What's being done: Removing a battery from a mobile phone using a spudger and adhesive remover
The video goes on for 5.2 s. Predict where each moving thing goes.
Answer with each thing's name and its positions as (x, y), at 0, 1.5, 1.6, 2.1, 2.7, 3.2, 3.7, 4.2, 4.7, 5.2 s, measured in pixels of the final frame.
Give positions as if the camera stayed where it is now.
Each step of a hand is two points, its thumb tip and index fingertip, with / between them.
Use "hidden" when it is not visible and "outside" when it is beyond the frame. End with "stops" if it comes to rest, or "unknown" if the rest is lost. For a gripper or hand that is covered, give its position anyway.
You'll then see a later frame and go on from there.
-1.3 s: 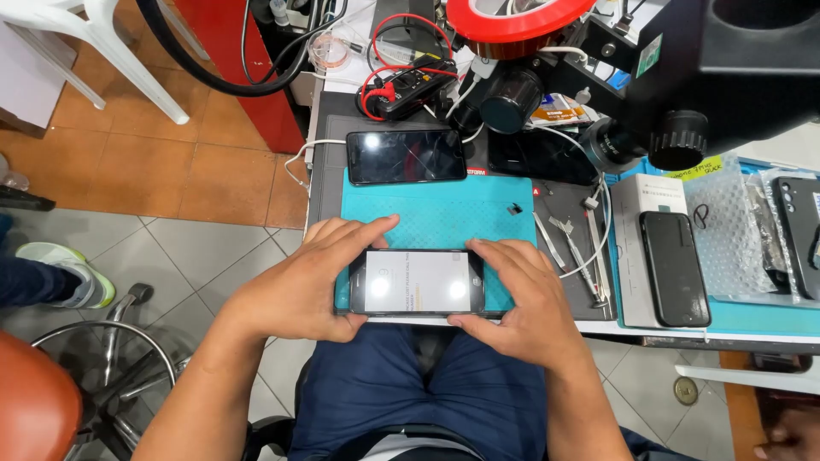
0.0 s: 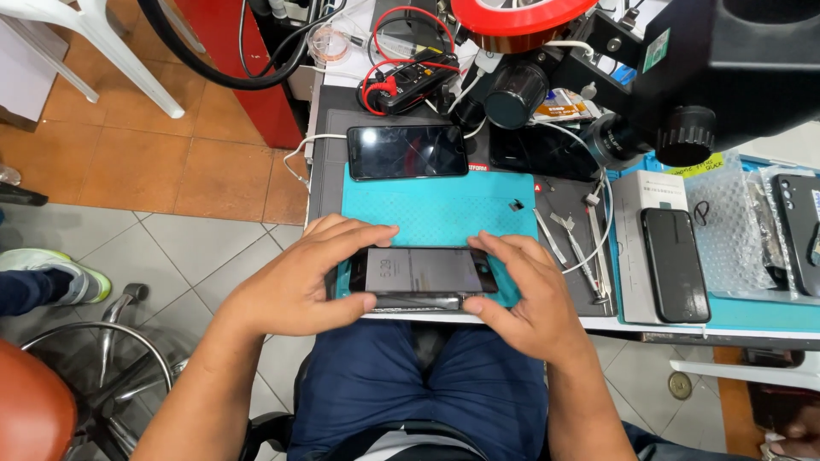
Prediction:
phone screen assembly with red backing: (422, 270) (426, 237) stops
phone body with exposed internals: (420, 298) (416, 279) stops
left hand: (369, 301)/(395, 238) (373, 253)/(381, 224) (369, 252)/(379, 225) (368, 252)/(378, 226) (368, 251)/(378, 225) stops
right hand: (463, 301)/(480, 237) (460, 309)/(426, 268) (467, 301)/(428, 267) (469, 298)/(426, 263) (471, 294)/(433, 262) (495, 290)/(441, 261) (494, 289)/(444, 262) (494, 290)/(442, 265) (493, 289)/(443, 266) (496, 294)/(452, 262)

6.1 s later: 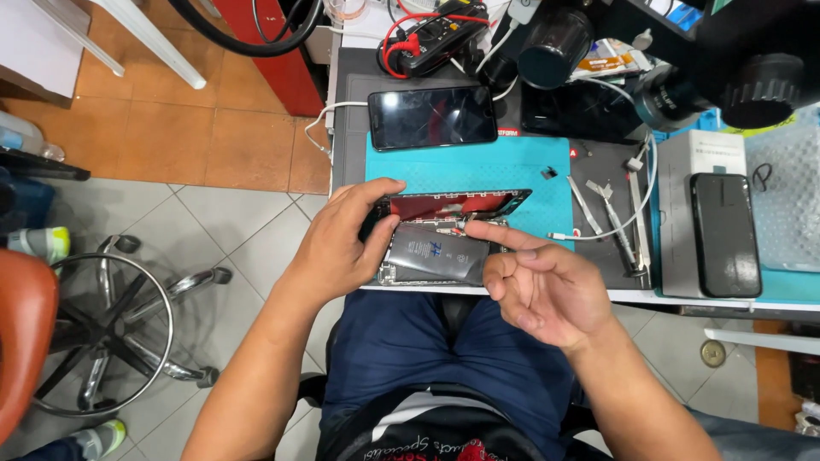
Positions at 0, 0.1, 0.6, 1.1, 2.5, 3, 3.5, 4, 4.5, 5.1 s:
phone screen assembly with red backing: (451, 205) (452, 205) (450, 204) (449, 207) (389, 163) (401, 172) (401, 171) (411, 179) (407, 154) (424, 123)
phone body with exposed internals: (443, 254) (443, 254) (443, 254) (443, 254) (443, 254) (443, 254) (443, 254) (444, 255) (466, 286) (477, 268)
black battery with blue handwriting: (438, 252) (438, 252) (438, 252) (438, 252) (510, 134) (549, 119) stops
left hand: (390, 220)/(400, 187) (391, 220)/(401, 187) (390, 219)/(400, 187) (389, 224)/(397, 190) (345, 199)/(323, 161) (357, 203)/(339, 164) (356, 201)/(339, 159) (360, 200)/(345, 151) (357, 163)/(344, 107) (392, 160)/(361, 86)
right hand: (527, 258)/(469, 229) (528, 260)/(469, 230) (527, 259)/(468, 230) (473, 300)/(486, 243) (529, 168)/(543, 148) (577, 150)/(581, 132) (490, 275)/(494, 220) (479, 294)/(477, 213) (489, 338)/(494, 258) (490, 317)/(504, 237)

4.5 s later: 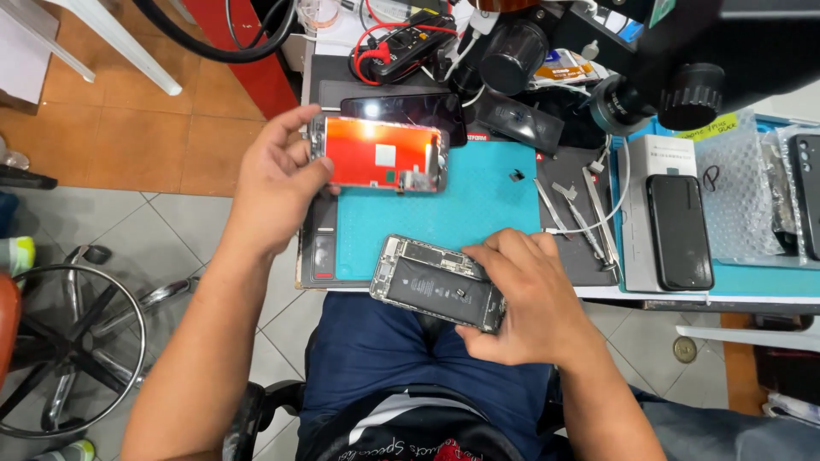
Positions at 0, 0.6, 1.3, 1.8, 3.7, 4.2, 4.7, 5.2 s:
phone screen assembly with red backing: (378, 155) (394, 126) stops
phone body with exposed internals: (438, 283) (448, 265) (425, 243) (430, 244) (422, 246) (422, 245) (419, 250) (421, 252)
translucent squeeze bottle: hidden hidden hidden hidden hidden hidden (761, 315) (517, 315)
left hand: (329, 164)/(316, 110) (364, 161)/(333, 90) (369, 165)/(320, 81) (407, 289)/(409, 223) (407, 288)/(405, 229) (407, 287)/(404, 226) (402, 292)/(403, 226) (396, 289)/(408, 228)
right hand: (462, 333)/(464, 255) (462, 312)/(474, 235) (451, 283)/(469, 216) (467, 272)/(483, 239) unknown

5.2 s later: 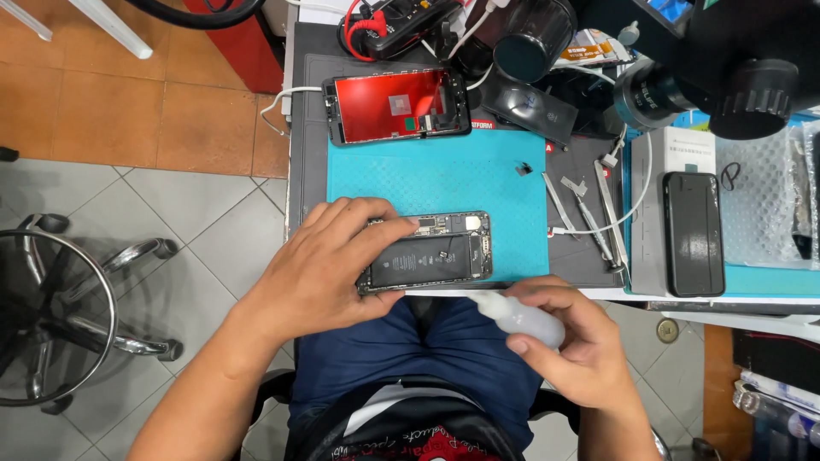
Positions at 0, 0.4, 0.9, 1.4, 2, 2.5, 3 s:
translucent squeeze bottle: (525, 320) (501, 293) (481, 287) (458, 303) (532, 283) (533, 284) (513, 310)
left hand: (395, 290)/(411, 226) (404, 294)/(412, 218) (405, 295)/(409, 215) (407, 295)/(407, 214) (401, 297)/(410, 215) (405, 295)/(406, 213) (405, 297)/(404, 208)
right hand: (514, 338)/(522, 301) (494, 318)/(506, 281) (481, 317)/(480, 284) (479, 349)/(456, 321) (528, 303)/(536, 268) (527, 304)/(529, 269) (531, 343)/(507, 320)

